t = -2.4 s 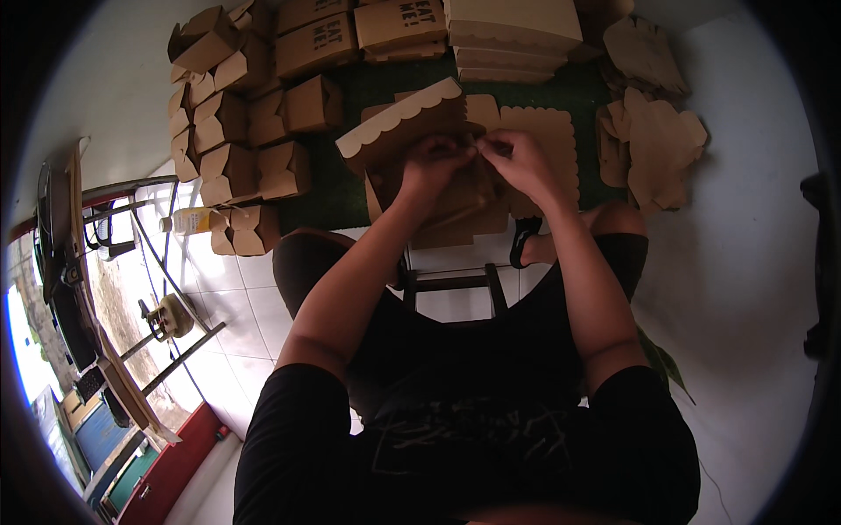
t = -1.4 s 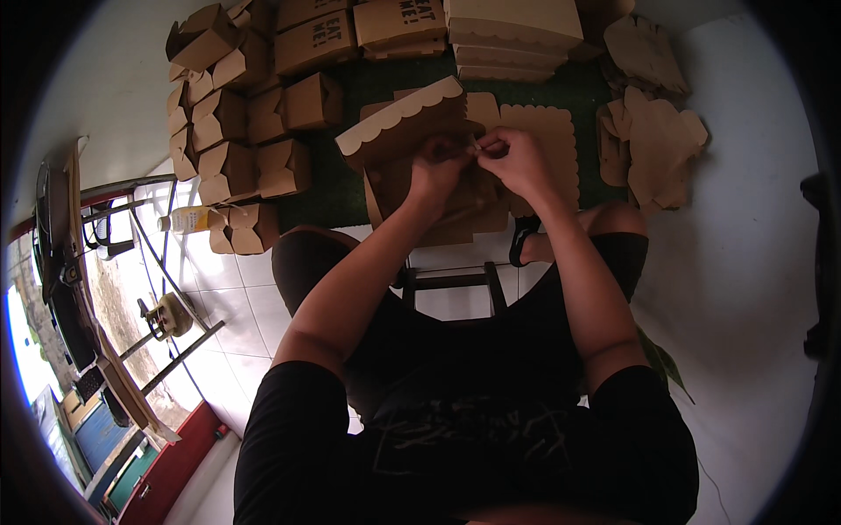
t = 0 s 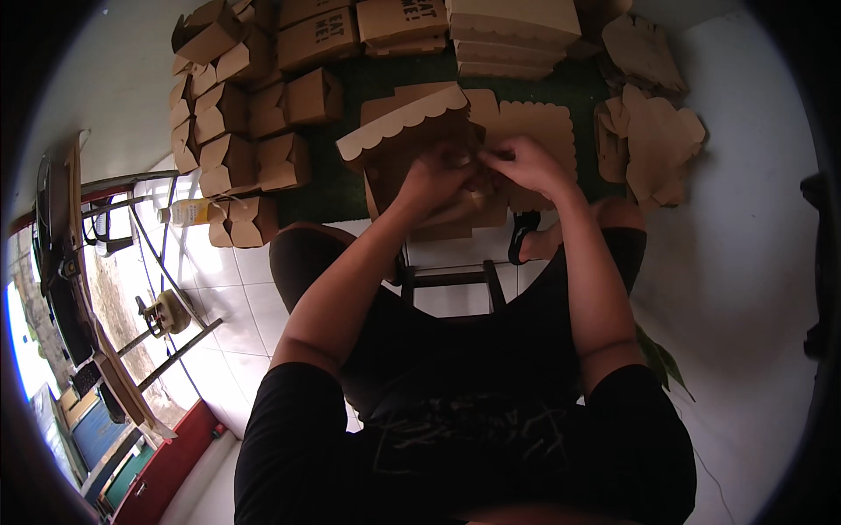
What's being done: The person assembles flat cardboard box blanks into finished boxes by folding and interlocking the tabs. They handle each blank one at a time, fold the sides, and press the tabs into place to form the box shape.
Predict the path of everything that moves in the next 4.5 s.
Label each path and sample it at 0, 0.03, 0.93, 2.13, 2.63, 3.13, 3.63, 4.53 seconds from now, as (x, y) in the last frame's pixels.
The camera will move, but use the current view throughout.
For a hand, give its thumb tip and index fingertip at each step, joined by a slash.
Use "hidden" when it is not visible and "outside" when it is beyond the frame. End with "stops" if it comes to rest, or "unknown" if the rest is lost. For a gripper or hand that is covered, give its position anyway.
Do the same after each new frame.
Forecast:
brown cardboard box with scalloped lid: (417, 160) (416, 160) (414, 148) (395, 151) (392, 152) (388, 151) (386, 153) (391, 159)
left hand: (475, 166)/(465, 155) (475, 165)/(465, 154) (458, 136)/(446, 125) (434, 117)/(423, 118) (448, 117)/(427, 128) (433, 117)/(421, 119) (423, 116)/(404, 115) (436, 132)/(420, 133)
right hand: (479, 154)/(487, 167) (478, 154)/(486, 168) (479, 154)/(480, 136) (472, 163)/(468, 143) (461, 167)/(466, 155) (459, 173)/(458, 159) (460, 165)/(461, 148) (445, 153)/(449, 151)

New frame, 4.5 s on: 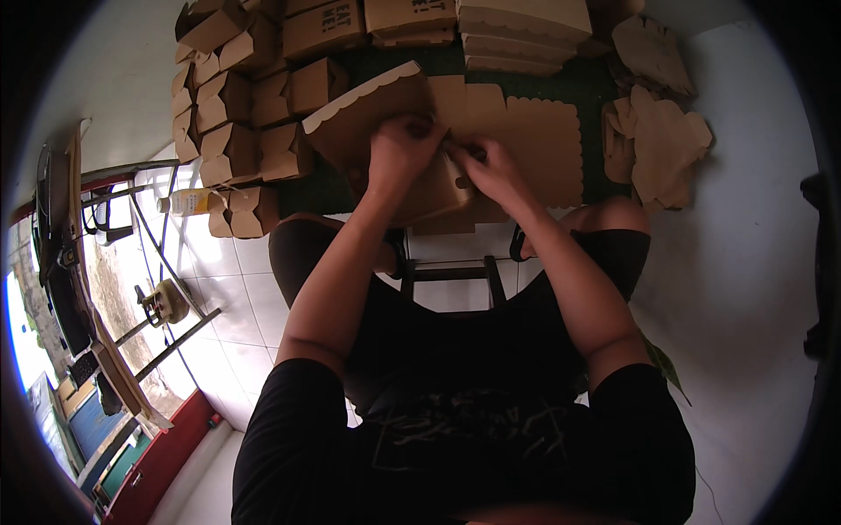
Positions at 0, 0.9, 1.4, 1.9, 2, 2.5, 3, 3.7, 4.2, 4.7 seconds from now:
brown cardboard box with scalloped lid: (394, 151) (401, 172) (401, 169) (401, 174) (402, 174) (402, 175) (400, 172) (407, 178) stops
left hand: (441, 125)/(424, 125) (446, 155)/(436, 150) (444, 147)/(434, 146) (442, 153)/(435, 151) (442, 154)/(434, 151) (442, 156)/(436, 153) (445, 155)/(436, 153) (449, 156)/(442, 152) (449, 152)/(445, 153) (445, 159)/(444, 153)

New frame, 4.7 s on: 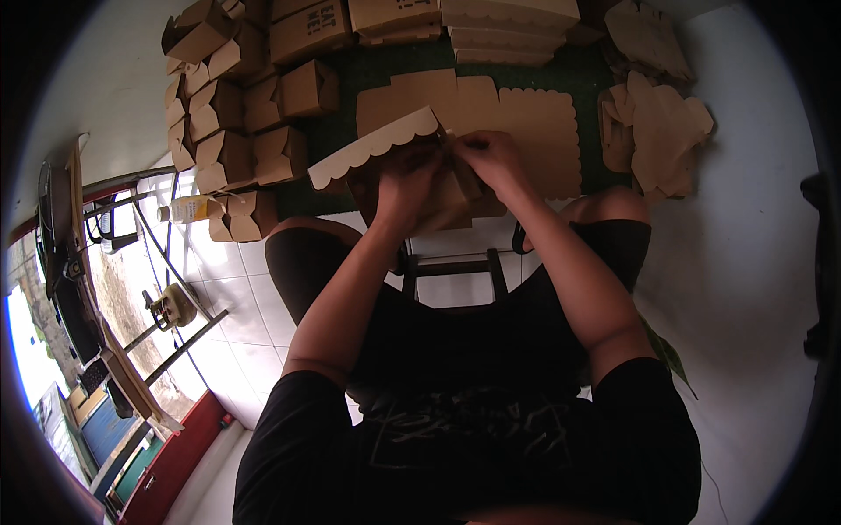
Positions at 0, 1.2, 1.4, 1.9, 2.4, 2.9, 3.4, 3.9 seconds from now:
brown cardboard box with scalloped lid: (401, 173) (407, 179) (403, 181) (406, 182) (412, 188) (415, 194) stops
left hand: (438, 155)/(438, 149) (439, 162)/(435, 151) (443, 166)/(437, 154) (445, 167)/(434, 155) (448, 171)/(433, 156) (434, 181)/(431, 164) (438, 174)/(441, 152) (443, 170)/(442, 150)

